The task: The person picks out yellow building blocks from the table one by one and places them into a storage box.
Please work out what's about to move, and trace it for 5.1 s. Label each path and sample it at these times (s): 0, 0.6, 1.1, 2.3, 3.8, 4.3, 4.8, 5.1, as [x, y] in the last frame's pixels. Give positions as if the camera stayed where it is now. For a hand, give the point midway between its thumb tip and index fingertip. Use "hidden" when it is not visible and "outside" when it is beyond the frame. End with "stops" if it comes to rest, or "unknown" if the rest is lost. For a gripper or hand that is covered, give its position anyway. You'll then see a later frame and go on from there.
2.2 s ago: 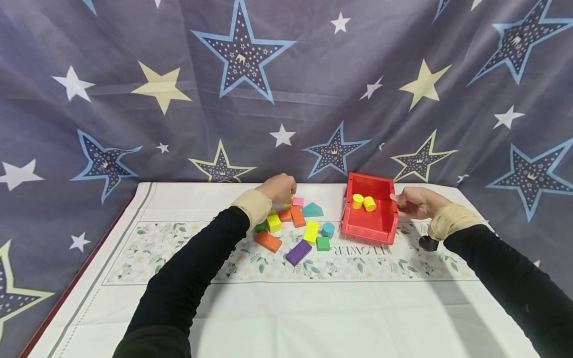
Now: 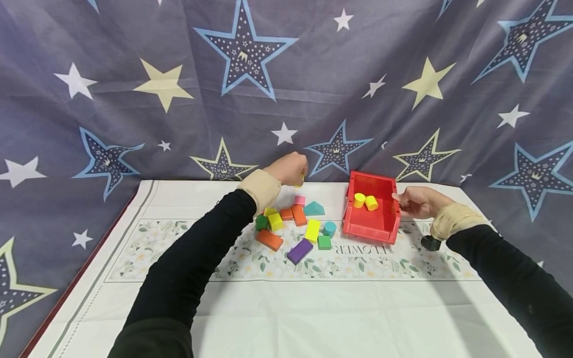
yellow cylinder block: [300, 183] [320, 177] [347, 176] hidden hidden hidden hidden hidden
left hand: [292, 181] [311, 176] [337, 178] [367, 195] [371, 200] [368, 204] stops

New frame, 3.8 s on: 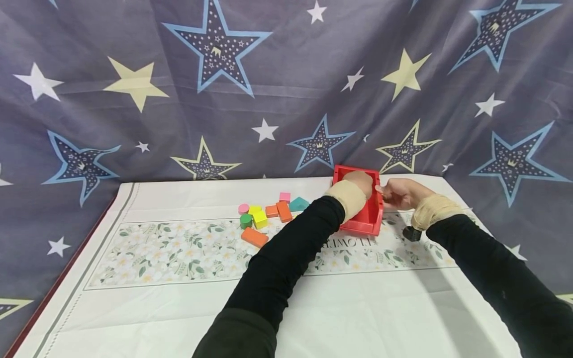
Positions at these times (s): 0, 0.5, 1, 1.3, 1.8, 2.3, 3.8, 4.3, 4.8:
left hand: [355, 193] [352, 198] [351, 198] [351, 198] [351, 198] [352, 197] [303, 173] [283, 182] [271, 195]

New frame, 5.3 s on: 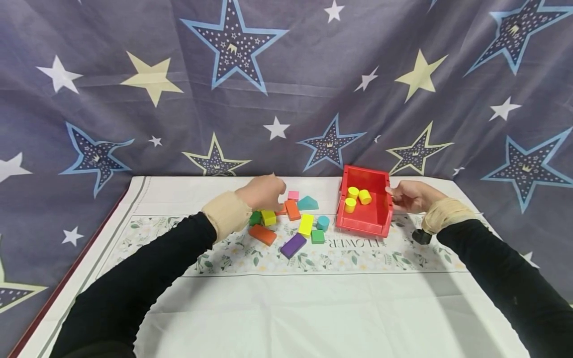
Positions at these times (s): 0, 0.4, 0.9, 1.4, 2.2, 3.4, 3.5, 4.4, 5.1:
yellow cube block: [269, 217] [269, 217] [269, 222] [270, 223] [271, 223] [275, 215] [278, 211] [313, 190] [344, 187]
left hand: [275, 202] [270, 210] [266, 216] [265, 217] [265, 217] [270, 208] [272, 207] [305, 186] [336, 180]

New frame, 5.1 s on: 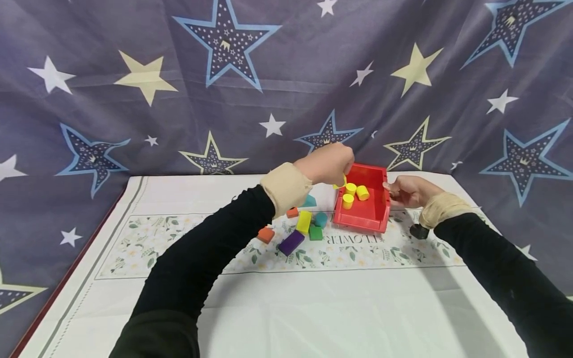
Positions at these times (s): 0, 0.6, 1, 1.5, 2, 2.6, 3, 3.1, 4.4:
yellow cube block: [340, 183] [359, 183] [365, 186] [369, 190] [370, 194] [372, 199] [371, 201] [370, 202] [367, 207]
left hand: [332, 176] [353, 179] [360, 178] [367, 181] [369, 184] [372, 190] [369, 192] [368, 192] [366, 199]

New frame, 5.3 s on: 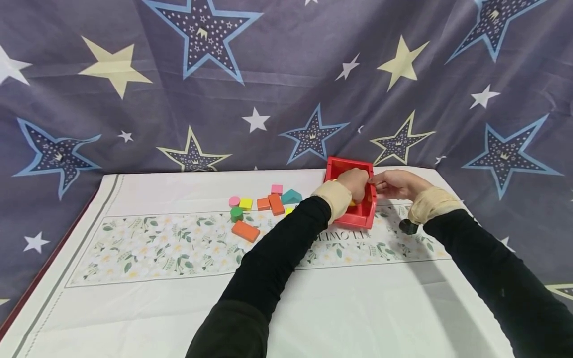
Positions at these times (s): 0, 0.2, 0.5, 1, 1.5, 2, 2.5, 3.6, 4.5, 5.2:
long yellow rectangular block: [289, 211] [289, 211] [289, 211] [289, 211] [289, 211] [289, 211] [289, 211] [289, 211] [288, 225] [287, 226]
left hand: [353, 195] [352, 196] [351, 195] [348, 194] [344, 187] [326, 174] [305, 170] [293, 206] [289, 220] [287, 223]

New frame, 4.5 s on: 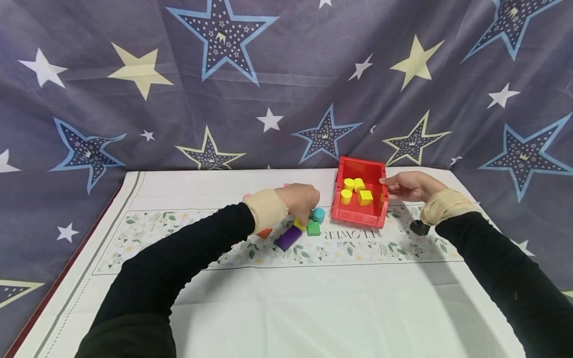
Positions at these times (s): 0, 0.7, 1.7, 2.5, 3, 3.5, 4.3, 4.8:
long yellow rectangular block: [300, 221] [299, 222] [298, 222] [299, 208] [313, 194] [339, 189] [360, 200] [361, 202]
left hand: [300, 217] [298, 220] [299, 219] [303, 205] [319, 193] [345, 188] [364, 200] [363, 199]

